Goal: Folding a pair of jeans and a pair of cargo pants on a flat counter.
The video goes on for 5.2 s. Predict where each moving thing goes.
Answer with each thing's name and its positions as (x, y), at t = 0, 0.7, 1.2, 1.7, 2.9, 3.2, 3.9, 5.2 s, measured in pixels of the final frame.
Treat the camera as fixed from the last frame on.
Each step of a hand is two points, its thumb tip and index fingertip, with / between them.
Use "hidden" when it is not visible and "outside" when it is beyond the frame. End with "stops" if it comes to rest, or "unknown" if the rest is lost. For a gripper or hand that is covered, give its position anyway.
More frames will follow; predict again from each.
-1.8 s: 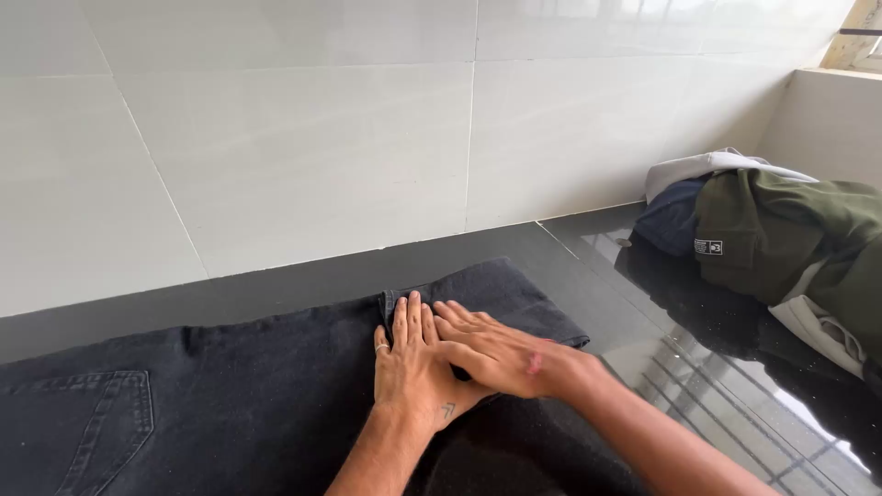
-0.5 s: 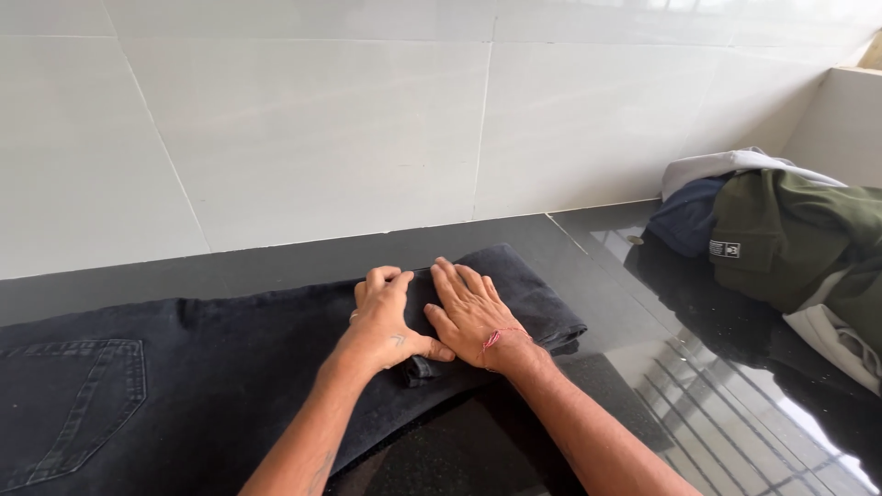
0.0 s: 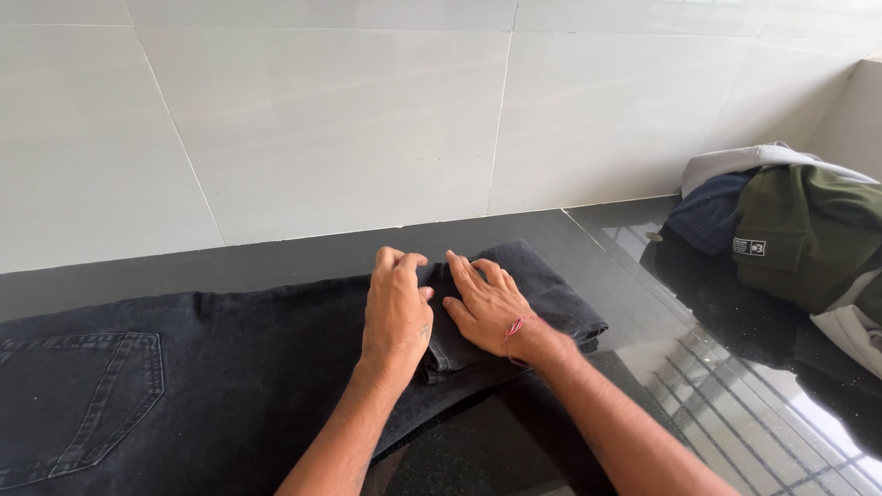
dark grey jeans: (262, 372) (262, 374) (259, 372) (258, 375) (258, 383) (260, 381) (262, 379) (286, 369)
left hand: (426, 291)/(420, 264) (417, 296)/(421, 288) (422, 291)/(398, 287) (409, 287)/(392, 271) (477, 336)/(427, 288) (475, 337)/(425, 291) (458, 323)/(424, 292) (402, 309)/(389, 280)
right hand: (448, 301)/(455, 252) (460, 284)/(453, 276) (444, 275)/(450, 264) (438, 284)/(453, 255) (491, 296)/(496, 260) (497, 273)/(513, 243) (553, 305)/(603, 289) (500, 270)/(503, 250)

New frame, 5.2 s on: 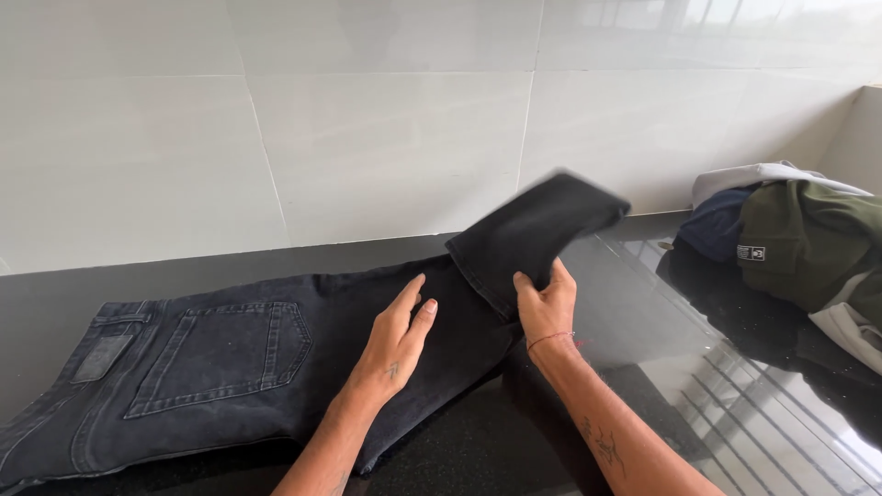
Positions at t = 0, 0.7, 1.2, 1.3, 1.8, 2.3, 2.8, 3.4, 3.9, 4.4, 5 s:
dark grey jeans: (331, 351) (300, 368) (280, 380) (269, 383) (272, 378) (259, 383) (276, 379) (272, 381) (273, 378) (268, 382) (264, 383)
left hand: (432, 301)/(419, 279) (401, 270)/(422, 268) (346, 281)/(381, 269) (290, 282)/(370, 285) (338, 329)/(324, 339) (369, 328)/(341, 286) (422, 349)/(359, 299) (399, 351)/(340, 296) (382, 345)/(358, 306) (347, 337)/(349, 304) (383, 360)/(343, 302)
right hand: (517, 271)/(521, 254) (461, 327)/(444, 255) (485, 358)/(430, 293) (487, 358)/(425, 305) (492, 357)/(433, 309) (445, 384)/(451, 320) (399, 299)/(424, 272) (413, 329)/(428, 284) (389, 357)/(398, 313) (364, 382)/(346, 337) (409, 295)/(416, 265)

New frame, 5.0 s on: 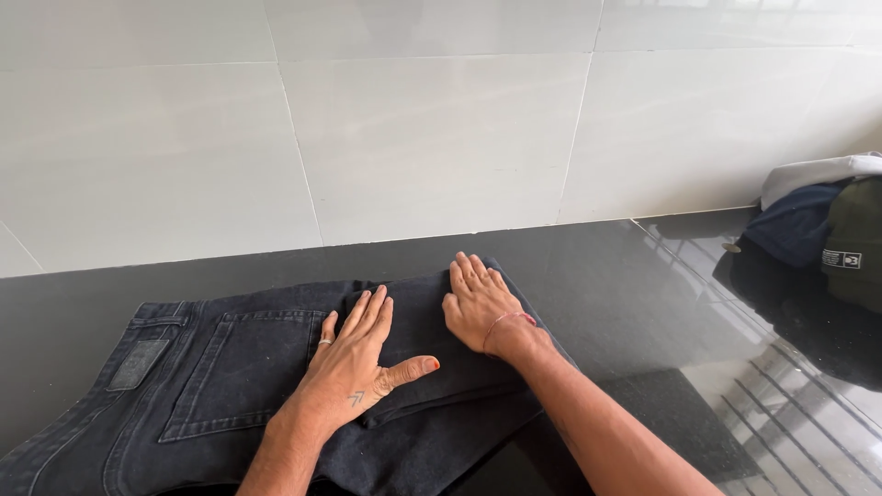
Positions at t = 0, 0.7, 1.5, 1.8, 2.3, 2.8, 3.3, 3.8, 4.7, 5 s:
dark grey jeans: (303, 383) (313, 386) (304, 385) (306, 383) (318, 379) (363, 361) (348, 368) (434, 330) (378, 350) (380, 355)
left hand: (428, 368)/(384, 301) (417, 427)/(361, 315) (373, 448)/(365, 323) (377, 447)/(366, 326) (377, 421)/(366, 330) (419, 429)/(414, 340) (407, 446)/(411, 338) (359, 368)/(334, 316) (291, 328)/(298, 328) (294, 311)/(298, 331)
right hand: (453, 296)/(460, 262) (406, 358)/(409, 310) (424, 412)/(409, 356) (479, 346)/(471, 304) (510, 336)/(548, 306) (568, 268)/(569, 272) (494, 313)/(497, 308) (558, 262)/(556, 251) (368, 393)/(339, 343) (370, 408)/(324, 370)

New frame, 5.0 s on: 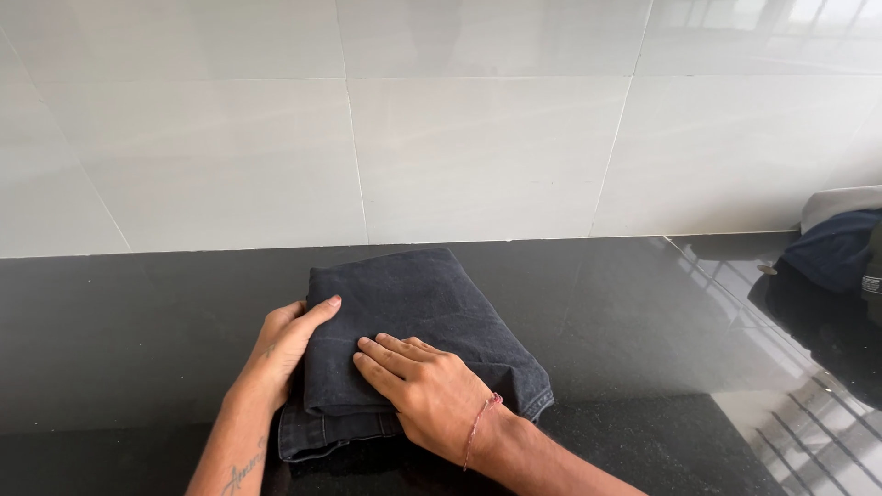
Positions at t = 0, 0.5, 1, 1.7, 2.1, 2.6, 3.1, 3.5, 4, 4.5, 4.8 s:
dark grey jeans: (411, 344) (407, 342) (431, 349) (462, 344) (469, 343) (474, 340) (473, 339) (470, 332) (461, 313) (442, 291) (448, 267)
left hand: (334, 301)/(336, 319) (327, 322)/(315, 340) (335, 329)/(318, 305) (430, 405)/(403, 362) (418, 429)/(407, 382) (408, 420)/(381, 408) (393, 441)/(430, 373) (368, 433)/(422, 356) (375, 374)/(391, 329) (422, 335)/(381, 267) (395, 282)/(383, 302)
right hand: (402, 390)/(362, 353) (514, 355)/(463, 305) (555, 368)/(504, 299) (550, 407)/(512, 333) (528, 413)/(519, 351) (537, 407)/(550, 384) (515, 436)/(512, 351) (447, 422)/(456, 344) (420, 414)/(454, 327) (471, 277)/(455, 235) (470, 234)/(505, 159)

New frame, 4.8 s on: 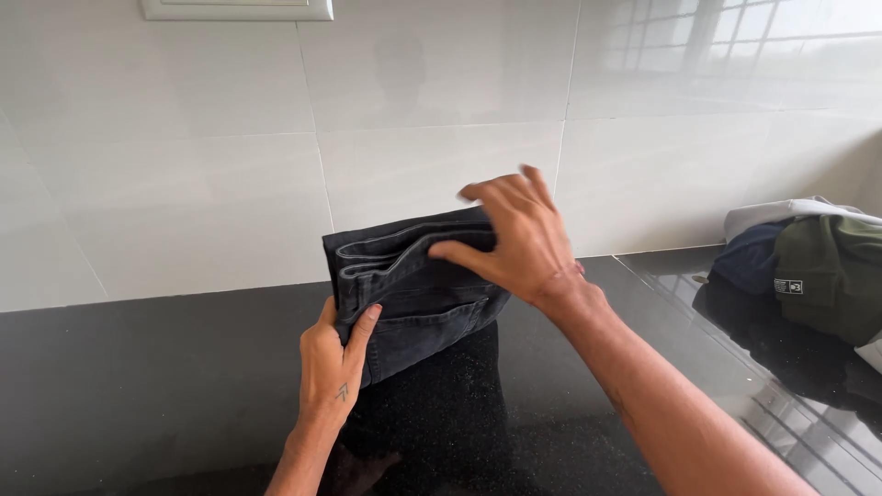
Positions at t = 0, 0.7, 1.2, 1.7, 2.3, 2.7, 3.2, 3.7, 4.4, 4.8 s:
dark grey jeans: (420, 292) (419, 362) (412, 345) (414, 346) (411, 350) (409, 349) (414, 352) (419, 346) (436, 336) (433, 332)
left hand: (377, 308)/(366, 327) (339, 326)/(322, 371) (351, 391)/(308, 429) (336, 385)/(303, 375) (528, 341)/(528, 343) (531, 337)/(535, 332) (533, 333)/(526, 338) (541, 337)/(529, 328) (478, 363)/(443, 315) (373, 347)/(320, 358)
right hand: (436, 263)/(461, 204) (486, 316)/(501, 313) (522, 359)/(519, 361) (524, 358)/(526, 371) (544, 362)/(542, 362) (536, 363)/(537, 353) (543, 351)/(541, 346) (525, 365)/(521, 366) (570, 337)/(565, 345) (523, 320)/(542, 353)

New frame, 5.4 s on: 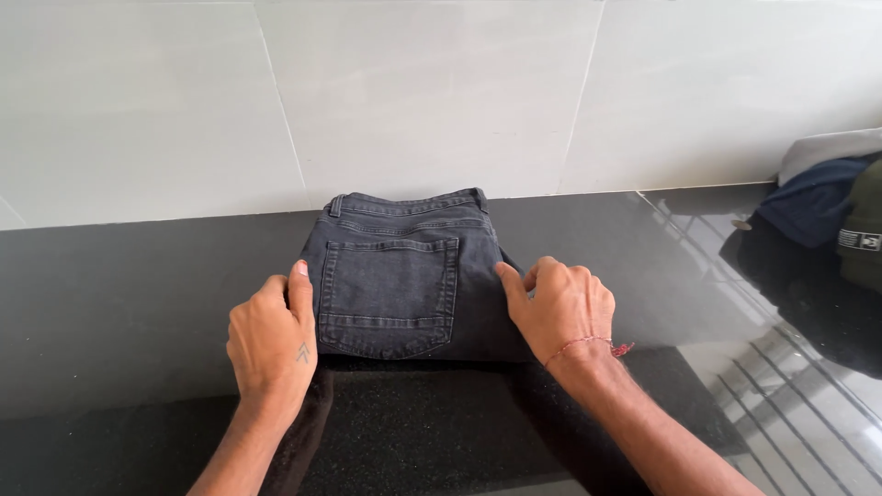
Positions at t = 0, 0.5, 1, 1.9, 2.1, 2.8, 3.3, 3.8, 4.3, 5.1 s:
dark grey jeans: (411, 282) (408, 281) (425, 298) (417, 315) (421, 311) (421, 302) (428, 308) (426, 307) (424, 302) (439, 314)
left hand: (303, 266)/(299, 311) (310, 280)/(296, 334) (323, 294)/(317, 312) (412, 308)/(376, 267) (401, 302)/(359, 263) (422, 320)/(404, 280) (402, 318)/(370, 283) (420, 296)/(402, 278) (381, 276)/(343, 266) (334, 299)/(299, 274)
right hand: (500, 268)/(532, 301) (479, 274)/(523, 308) (523, 275)/(539, 272) (441, 301)/(457, 258) (455, 291)/(464, 251) (477, 285)/(486, 236) (470, 312)/(477, 264) (472, 316)/(451, 264) (480, 297)/(492, 250) (504, 290)/(493, 299)

